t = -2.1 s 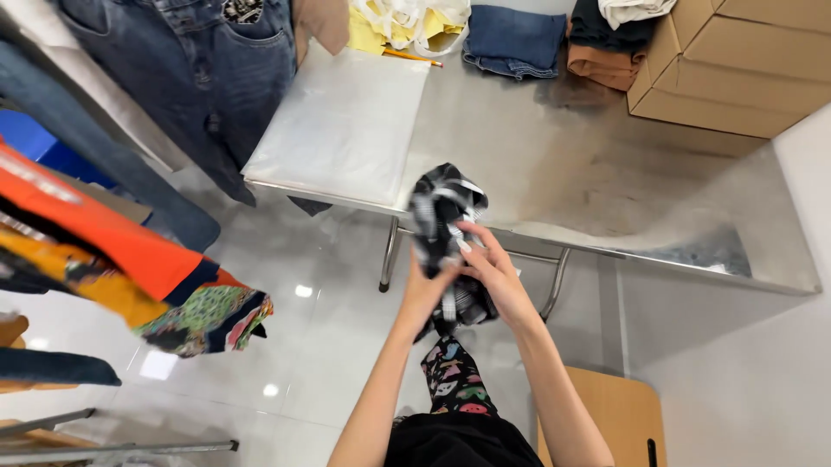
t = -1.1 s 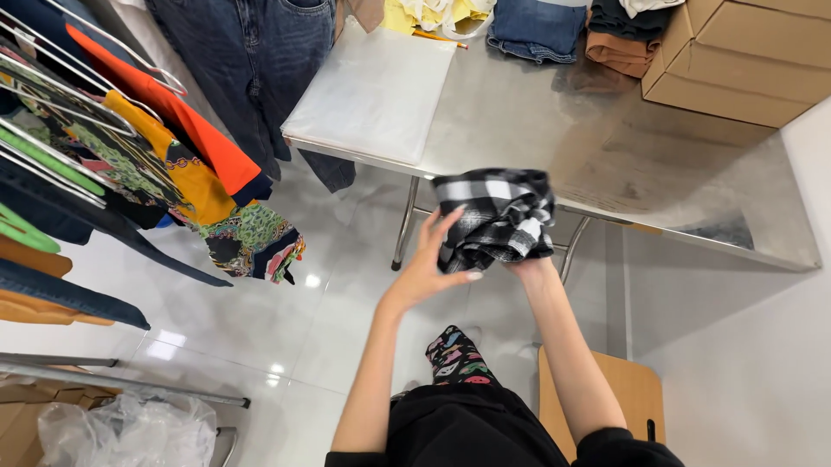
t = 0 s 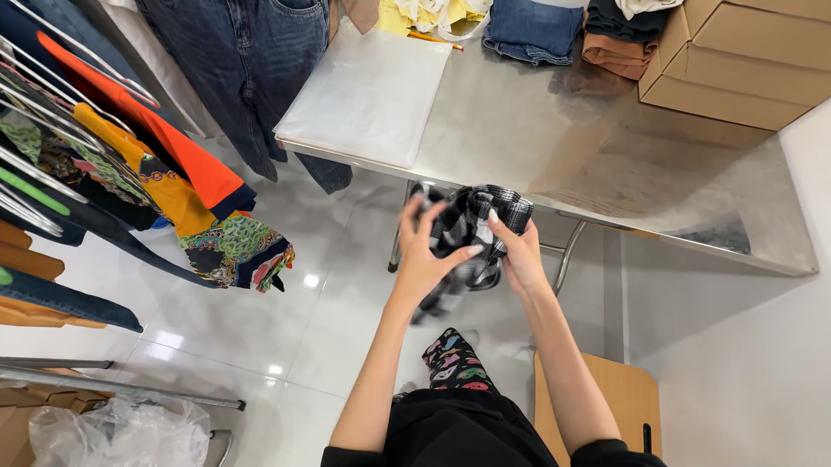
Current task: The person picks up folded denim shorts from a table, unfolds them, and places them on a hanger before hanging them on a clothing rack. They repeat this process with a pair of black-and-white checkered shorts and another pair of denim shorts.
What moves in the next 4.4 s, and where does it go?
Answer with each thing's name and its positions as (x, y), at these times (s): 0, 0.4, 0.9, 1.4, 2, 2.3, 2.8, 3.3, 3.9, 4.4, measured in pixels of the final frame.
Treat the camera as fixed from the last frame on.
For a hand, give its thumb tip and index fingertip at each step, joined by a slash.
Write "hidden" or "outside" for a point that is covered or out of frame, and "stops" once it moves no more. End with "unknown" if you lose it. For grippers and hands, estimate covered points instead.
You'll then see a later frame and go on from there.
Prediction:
black-and-white checkered shorts: (470, 236) (472, 235) (451, 251) (479, 253) (509, 260) (475, 261) (367, 274) (210, 296) (149, 299) (178, 298)
left hand: (479, 249)/(446, 204) (470, 234)/(450, 207) (450, 233)/(441, 210) (418, 214)/(421, 205) (429, 232)/(438, 235) (379, 228)/(386, 220) (268, 248)/(250, 234) (155, 251)/(139, 239) (134, 249)/(124, 237) (132, 244)/(129, 235)
right hand: (484, 210)/(492, 204) (474, 220)/(484, 211) (461, 235)/(473, 215) (567, 214)/(577, 193) (592, 223)/(567, 236) (545, 200)/(537, 204) (430, 185)/(435, 181) (192, 211)/(177, 197) (85, 183)/(51, 161) (116, 172)/(110, 152)

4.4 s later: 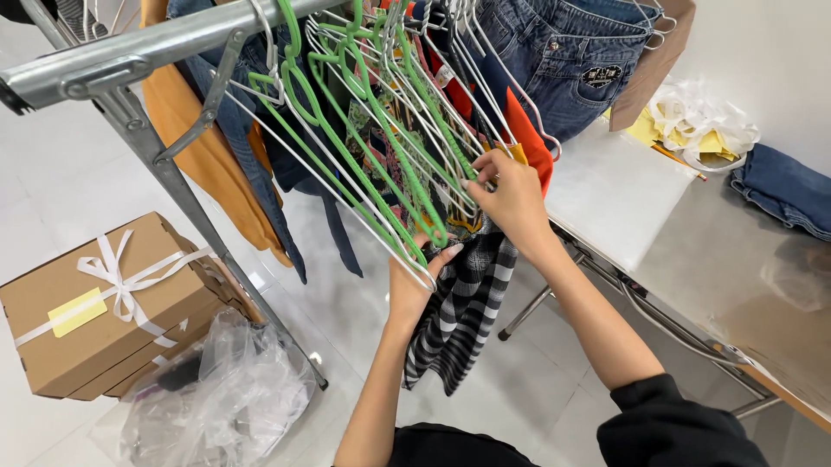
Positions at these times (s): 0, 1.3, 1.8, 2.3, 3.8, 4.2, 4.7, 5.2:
black-and-white checkered shorts: (461, 301) (721, 410) (734, 453) (744, 447) (791, 461) outside (742, 416) (701, 326)
green plastic hanger: (428, 101) (819, 208) outside outside (821, 404) (829, 402) (755, 336) (675, 213)
left hand: (462, 245)/(451, 234) (580, 271)/(578, 268) (707, 349)/(703, 347) (728, 373)/(725, 371) (666, 359)/(669, 350) (681, 362)/(672, 329) (612, 315)/(595, 304) (623, 250)/(611, 230)
right hand: (469, 184)/(476, 170) (823, 376)/outside outside/(794, 392) outside/(795, 429) (780, 389)/(810, 426) (781, 382)/(805, 420) (795, 404)/(788, 367) (692, 272)/(688, 269)

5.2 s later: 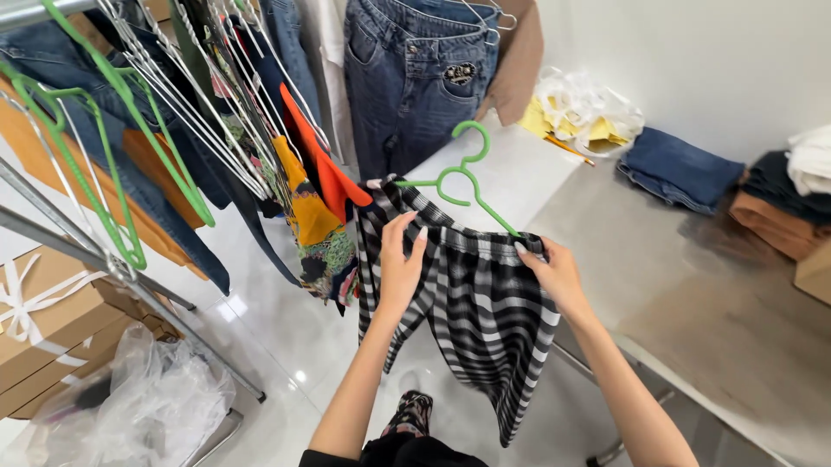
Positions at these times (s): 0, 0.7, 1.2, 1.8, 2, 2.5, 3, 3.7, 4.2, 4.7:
black-and-white checkered shorts: (467, 296) (393, 93) (376, 39) (385, 50) (378, 53) (368, 48) (368, 48) (386, 77) (394, 138) (394, 138)
green plastic hanger: (457, 192) (401, 1) outside outside outside outside outside outside outside outside
left hand: (424, 232)/(416, 214) (398, 76)/(392, 71) (388, 68)/(392, 66) (393, 76)/(400, 76) (393, 78)/(400, 79) (391, 79)/(398, 81) (410, 86)/(413, 81) (406, 76)/(414, 77) (437, 103)/(444, 104) (549, 179)/(554, 183)
right hand: (519, 250)/(520, 248) (454, 81)/(454, 81) (443, 33)/(448, 30) (449, 29)/(452, 17) (442, 33)/(445, 21) (470, 40)/(472, 23) (450, 13)/(457, 1) (452, 44)/(457, 31) (508, 65)/(515, 50) (671, 211)/(678, 203)

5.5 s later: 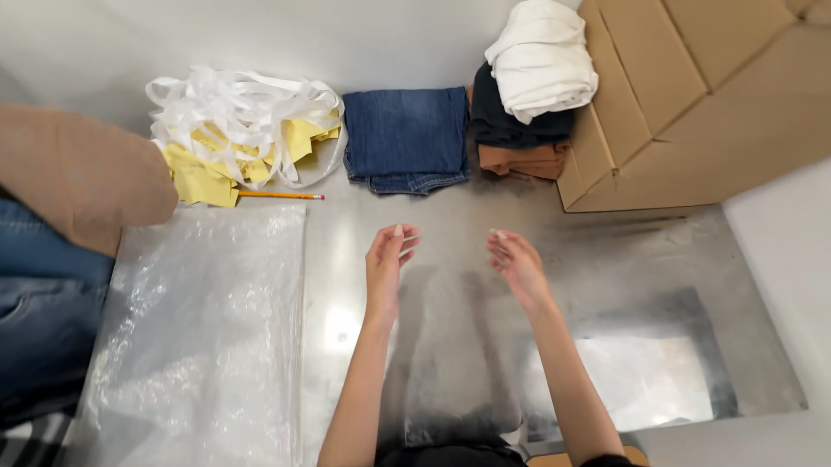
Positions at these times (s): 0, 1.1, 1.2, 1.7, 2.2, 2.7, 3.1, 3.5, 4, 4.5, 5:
blue denim shorts: (406, 139) (423, 177) (441, 199) (521, 324) outside outside outside outside outside outside outside
left hand: (399, 229)/(409, 228) (382, 222)/(372, 223) (401, 231)/(374, 226) (461, 371)/(417, 333) outside outside outside outside outside outside outside
right hand: (500, 236)/(497, 233) (452, 174)/(454, 189) (464, 182)/(468, 196) (545, 298)/(538, 288) (478, 424)/(458, 438) outside outside outside outside outside outside

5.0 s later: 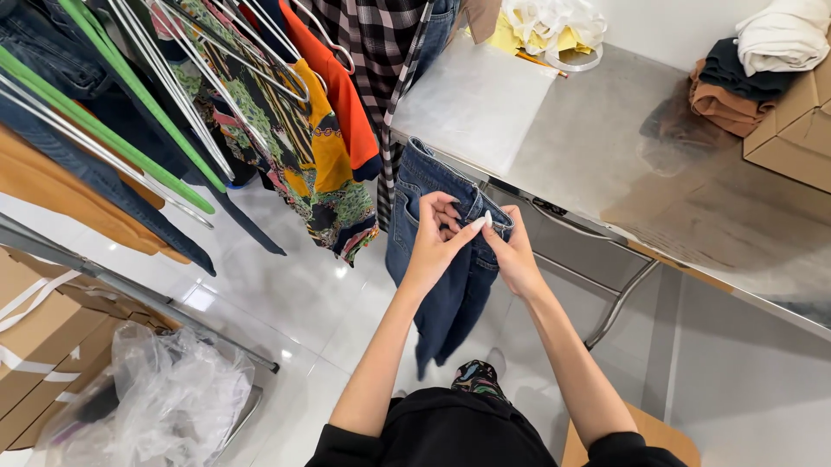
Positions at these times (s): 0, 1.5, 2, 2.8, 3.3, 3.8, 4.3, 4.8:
blue denim shorts: (444, 253) (471, 275) (465, 271) (414, 282) (395, 264) (386, 266) (368, 239) (349, 238)
left hand: (478, 224)/(452, 200) (477, 227)/(456, 236) (365, 224)/(357, 225) (324, 215)/(320, 219) (263, 228)/(257, 237) (318, 205)/(309, 211) (323, 177)/(317, 180) (305, 178)/(300, 181)
right hand: (489, 219)/(493, 219) (509, 255)/(493, 232) (600, 204)/(607, 190) (478, 206)/(478, 217) (501, 157)/(491, 168) (400, 155)/(386, 154) (360, 118)/(340, 119) (344, 115)/(333, 107)

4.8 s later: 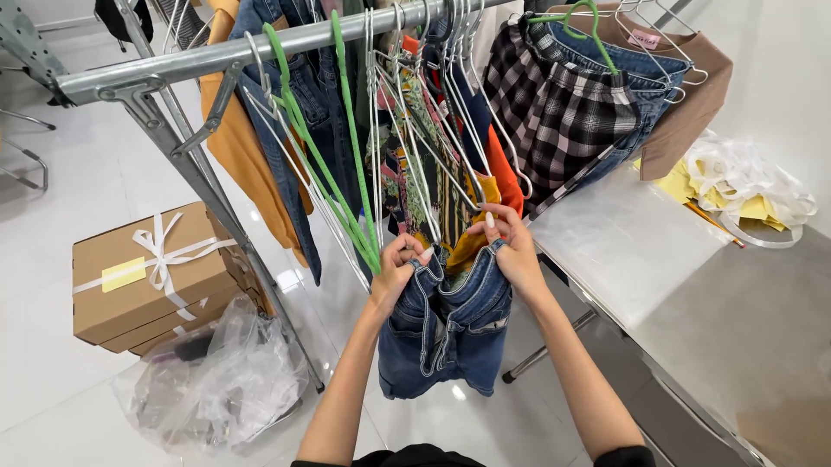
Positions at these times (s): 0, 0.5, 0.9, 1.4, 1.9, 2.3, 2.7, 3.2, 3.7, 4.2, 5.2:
blue denim shorts: (444, 324) (434, 312) (431, 300) (444, 321) (531, 379) (576, 426) outside (560, 449) (553, 424) (538, 431) (551, 435)
silver wire hanger: (435, 145) (433, 129) (428, 123) (465, 159) (552, 269) (581, 337) (614, 382) (624, 386) (618, 373) (621, 376) (606, 373)
left hand: (430, 253)/(424, 253) (410, 236)/(403, 238) (396, 226)/(389, 230) (404, 251)/(398, 255) (439, 277)/(402, 243) (482, 287)/(457, 256) (516, 290)/(504, 281) (489, 271)/(487, 289) (466, 329)/(466, 330) (485, 328)/(481, 328) (457, 338)/(468, 325)
right hand: (488, 218)/(481, 206) (479, 198)/(465, 214) (489, 183)/(476, 217) (535, 236)/(510, 266) (723, 367)/(689, 400) outside outside (707, 453)/outside (697, 404)/(692, 416) (677, 381)/(681, 409) (678, 386)/(672, 398)

